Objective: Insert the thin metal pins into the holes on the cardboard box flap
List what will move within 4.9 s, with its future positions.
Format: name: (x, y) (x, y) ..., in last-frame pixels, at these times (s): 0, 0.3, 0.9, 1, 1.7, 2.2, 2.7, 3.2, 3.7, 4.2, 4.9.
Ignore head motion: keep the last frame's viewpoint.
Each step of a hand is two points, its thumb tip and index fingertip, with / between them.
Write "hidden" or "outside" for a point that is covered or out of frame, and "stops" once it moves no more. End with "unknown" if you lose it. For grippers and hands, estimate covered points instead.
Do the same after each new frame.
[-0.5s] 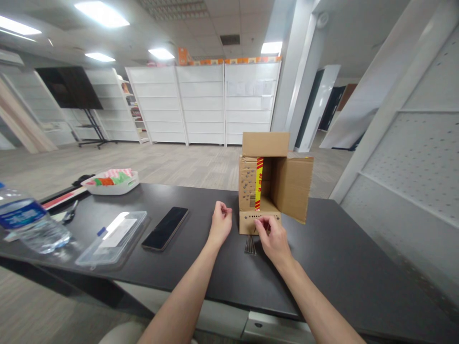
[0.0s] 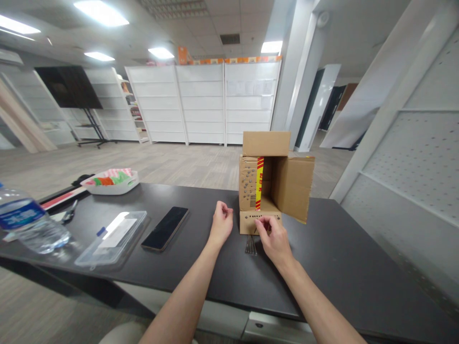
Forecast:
thin metal pin: (256, 222) (256, 222) (256, 222) (256, 221) (256, 222) (256, 221) (257, 221) (258, 224) (257, 246) stops
right hand: (258, 222)/(258, 223) (257, 222)/(258, 223) (258, 223)/(258, 224) (258, 223)/(258, 224) (258, 223)/(258, 224) (258, 223)/(259, 224) (260, 226)/(260, 226) (262, 230)/(261, 233) (264, 251)/(263, 255) (263, 253)/(260, 257) (265, 255)/(262, 259)

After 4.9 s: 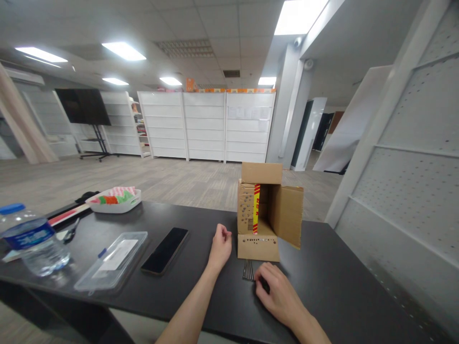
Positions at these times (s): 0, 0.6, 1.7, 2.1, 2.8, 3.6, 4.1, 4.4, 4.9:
right hand: (262, 282)/(259, 286) (263, 276)/(260, 280) (267, 263)/(263, 263) (264, 253)/(259, 243) (260, 248)/(258, 234) (259, 247)/(257, 235) (260, 248)/(256, 236) (260, 248)/(256, 236) (260, 248)/(256, 240)

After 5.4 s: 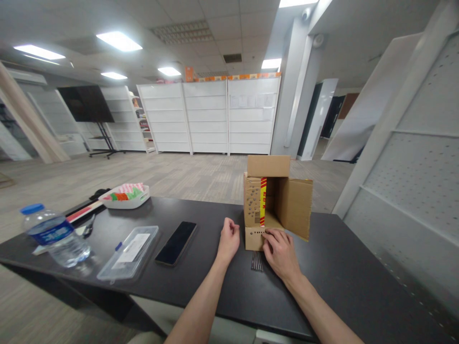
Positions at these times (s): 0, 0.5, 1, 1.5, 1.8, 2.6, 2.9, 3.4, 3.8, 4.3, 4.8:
right hand: (267, 241)/(262, 237) (267, 240)/(262, 236) (267, 235)/(263, 231) stops

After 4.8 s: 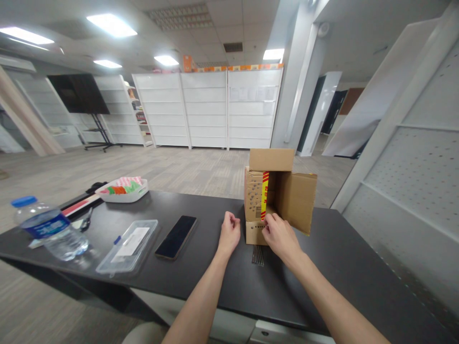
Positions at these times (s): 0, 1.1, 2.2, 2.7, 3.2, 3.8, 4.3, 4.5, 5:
thin metal pin: (263, 224) (269, 255) (264, 255) stops
right hand: (269, 226)/(266, 226) (276, 251)/(274, 254) (269, 262)/(266, 265) (269, 264)/(263, 266) stops

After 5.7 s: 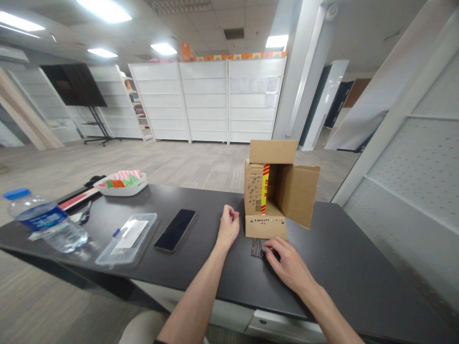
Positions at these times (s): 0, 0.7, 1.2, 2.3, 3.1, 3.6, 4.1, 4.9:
right hand: (269, 249)/(264, 250) (272, 223)/(269, 222) (270, 223)/(268, 217) (271, 222)/(268, 217) (272, 221)/(268, 216) (270, 224)/(267, 216) (271, 223)/(268, 216) (271, 223)/(267, 221)

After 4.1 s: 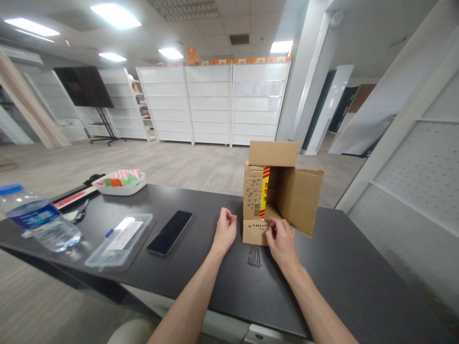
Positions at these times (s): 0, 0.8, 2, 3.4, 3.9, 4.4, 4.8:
thin metal pin: (268, 225) (268, 225) (268, 224) (268, 230) (265, 251) (262, 257) (261, 256)
right hand: (271, 228)/(267, 222) (270, 229)/(266, 227) (272, 226)/(268, 224) (269, 232)/(269, 232) (270, 253)/(267, 249) (268, 264)/(261, 262) (266, 265)/(260, 266)

